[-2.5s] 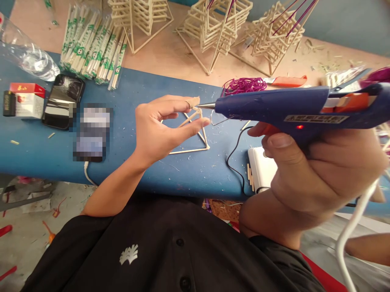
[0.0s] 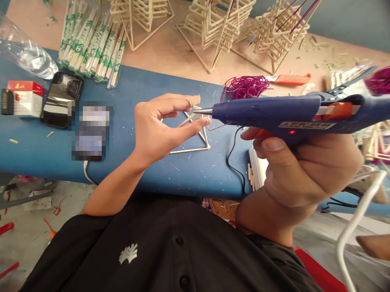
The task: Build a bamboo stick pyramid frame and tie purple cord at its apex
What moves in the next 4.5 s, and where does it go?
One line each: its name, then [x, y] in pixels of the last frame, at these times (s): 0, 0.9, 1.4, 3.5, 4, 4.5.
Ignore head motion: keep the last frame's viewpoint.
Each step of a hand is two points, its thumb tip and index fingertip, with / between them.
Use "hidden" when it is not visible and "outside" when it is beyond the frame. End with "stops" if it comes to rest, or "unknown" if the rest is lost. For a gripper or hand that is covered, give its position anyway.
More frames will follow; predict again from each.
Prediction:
blue hot glue gun: [294, 118] [296, 122] [301, 108] hidden hidden [296, 123]
bamboo stick pyramid frame: [189, 130] [189, 130] [189, 126] [186, 116] stops
left hand: [211, 120]/[199, 114] [209, 122]/[197, 114] [212, 120]/[198, 115] [217, 124]/[206, 109] [220, 127]/[204, 111] [213, 126]/[204, 110]
right hand: [253, 139]/[257, 128] [259, 142]/[267, 124] [266, 130]/[273, 118] unknown

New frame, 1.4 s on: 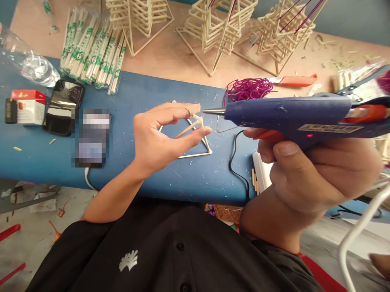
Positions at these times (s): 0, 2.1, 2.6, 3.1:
blue hot glue gun: [310, 120] hidden hidden [303, 133]
bamboo stick pyramid frame: [190, 135] [186, 125] stops
left hand: [213, 130]/[199, 124] [219, 133]/[206, 117] [221, 137]/[204, 120] [214, 135]/[205, 119]

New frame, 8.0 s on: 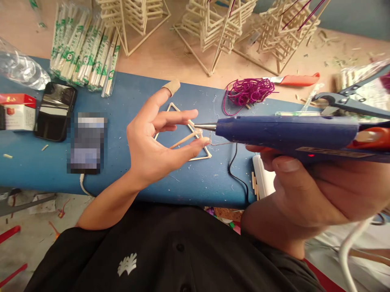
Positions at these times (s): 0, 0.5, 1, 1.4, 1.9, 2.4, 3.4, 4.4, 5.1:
blue hot glue gun: hidden [334, 127] [246, 117] [230, 124] [241, 127] stops
left hand: [214, 141]/[181, 83] [214, 141]/[181, 83] [213, 139]/[178, 79] [212, 139]/[177, 81] [214, 140]/[179, 82] [218, 145]/[179, 84] stops

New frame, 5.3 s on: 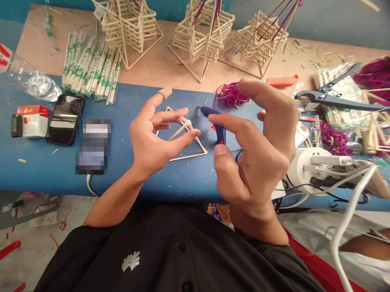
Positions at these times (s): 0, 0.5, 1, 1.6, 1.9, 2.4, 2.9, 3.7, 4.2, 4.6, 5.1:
left hand: [207, 135]/[173, 92] [208, 134]/[173, 92] [202, 132]/[171, 88] [204, 133]/[173, 92] [205, 131]/[174, 94] [203, 133]/[172, 92] [205, 133]/[171, 91] [204, 133]/[169, 89] [199, 132]/[171, 88] [201, 133]/[171, 90] [194, 134]/[169, 90]
right hand: [213, 146]/[202, 123] [215, 146]/[218, 151] [199, 138]/[196, 135] [196, 137]/[193, 139] [196, 136]/[193, 139] [195, 137]/[193, 139] [201, 136]/[182, 120] [196, 133]/[178, 122] [198, 133]/[180, 120] stops

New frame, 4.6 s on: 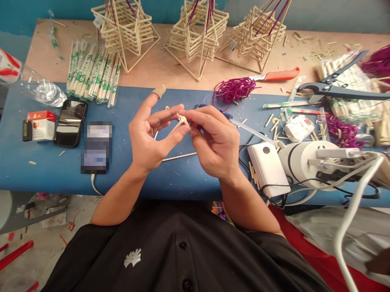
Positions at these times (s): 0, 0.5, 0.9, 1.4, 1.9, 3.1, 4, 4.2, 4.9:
left hand: [195, 128]/[167, 90] [188, 130]/[165, 90] [188, 129]/[169, 95] [183, 131]/[176, 112] [180, 127]/[177, 118] [182, 126]/[179, 125] stops

